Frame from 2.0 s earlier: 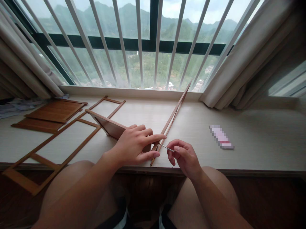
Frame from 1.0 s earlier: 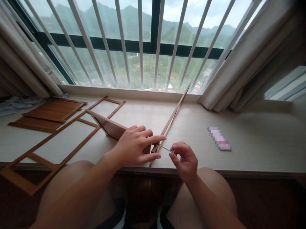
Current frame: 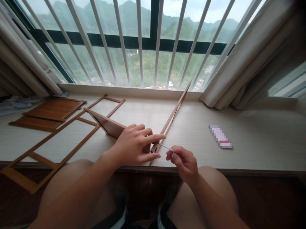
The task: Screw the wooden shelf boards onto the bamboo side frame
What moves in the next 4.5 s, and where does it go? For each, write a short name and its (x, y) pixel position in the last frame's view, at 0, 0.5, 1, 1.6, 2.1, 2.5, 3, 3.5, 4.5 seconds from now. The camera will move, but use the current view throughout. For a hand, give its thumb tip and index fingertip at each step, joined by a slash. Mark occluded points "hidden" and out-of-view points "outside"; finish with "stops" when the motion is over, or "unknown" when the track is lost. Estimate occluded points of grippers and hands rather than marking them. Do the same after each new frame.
right hand: (172, 155)/(168, 158) (172, 154)/(170, 147) (172, 156)/(169, 150) (174, 147)/(169, 148) (171, 152)/(173, 146) (171, 152)/(172, 151) (170, 151)/(172, 160) (170, 152)/(173, 161) (172, 146)/(176, 161)

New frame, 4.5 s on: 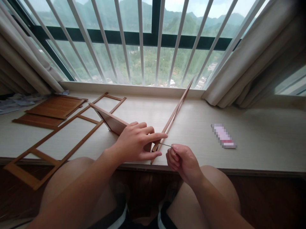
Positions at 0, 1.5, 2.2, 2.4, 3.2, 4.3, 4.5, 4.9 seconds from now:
right hand: (173, 145)/(177, 160) (171, 151)/(166, 149) (170, 152)/(175, 160) (170, 151)/(171, 159) (171, 150)/(173, 158) (170, 148)/(178, 162) (170, 150)/(177, 161) (171, 150)/(170, 156)

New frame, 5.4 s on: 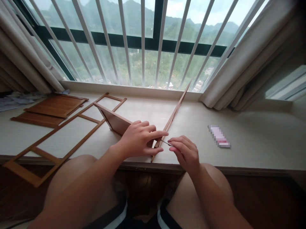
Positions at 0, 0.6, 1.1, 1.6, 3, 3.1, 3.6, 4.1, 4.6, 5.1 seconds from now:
right hand: (171, 148)/(168, 146) (171, 147)/(170, 150) (172, 146)/(167, 162) (177, 148)/(173, 154) (170, 146)/(168, 147) (171, 146)/(167, 146) (171, 146)/(167, 144) (169, 150)/(169, 150) (165, 150)/(168, 153) (172, 148)/(169, 146)

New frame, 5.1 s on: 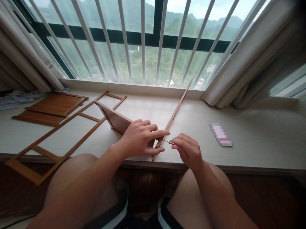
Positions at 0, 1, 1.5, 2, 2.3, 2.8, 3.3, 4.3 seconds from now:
right hand: (172, 147)/(169, 145) (170, 145)/(170, 157) (171, 146)/(167, 142) (172, 142)/(165, 152) (173, 143)/(166, 151) (172, 144)/(166, 150) (177, 143)/(171, 152) (171, 148)/(167, 143)

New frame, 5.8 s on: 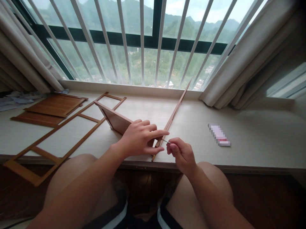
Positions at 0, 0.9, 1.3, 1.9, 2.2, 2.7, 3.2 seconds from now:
small metal hex key: (167, 142) (166, 141) (168, 143) (169, 143) (170, 143) (169, 143) (178, 134)
right hand: (171, 145)/(167, 147) (171, 143)/(173, 156) (176, 142)/(176, 155) (175, 138)/(178, 155) (176, 139)/(177, 155) (175, 138)/(181, 155) (184, 133)/(188, 148)

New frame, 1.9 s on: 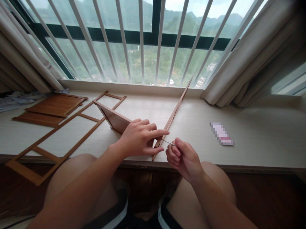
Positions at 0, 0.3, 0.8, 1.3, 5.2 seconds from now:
small metal hex key: (169, 143) (170, 143) (169, 143) (179, 134) hidden
left hand: (164, 150)/(168, 133) (164, 150)/(168, 133) (164, 149)/(168, 133) (164, 149)/(168, 133) outside
right hand: (176, 138)/(178, 156) (177, 139)/(177, 156) (175, 138)/(182, 156) (185, 133)/(189, 148) unknown

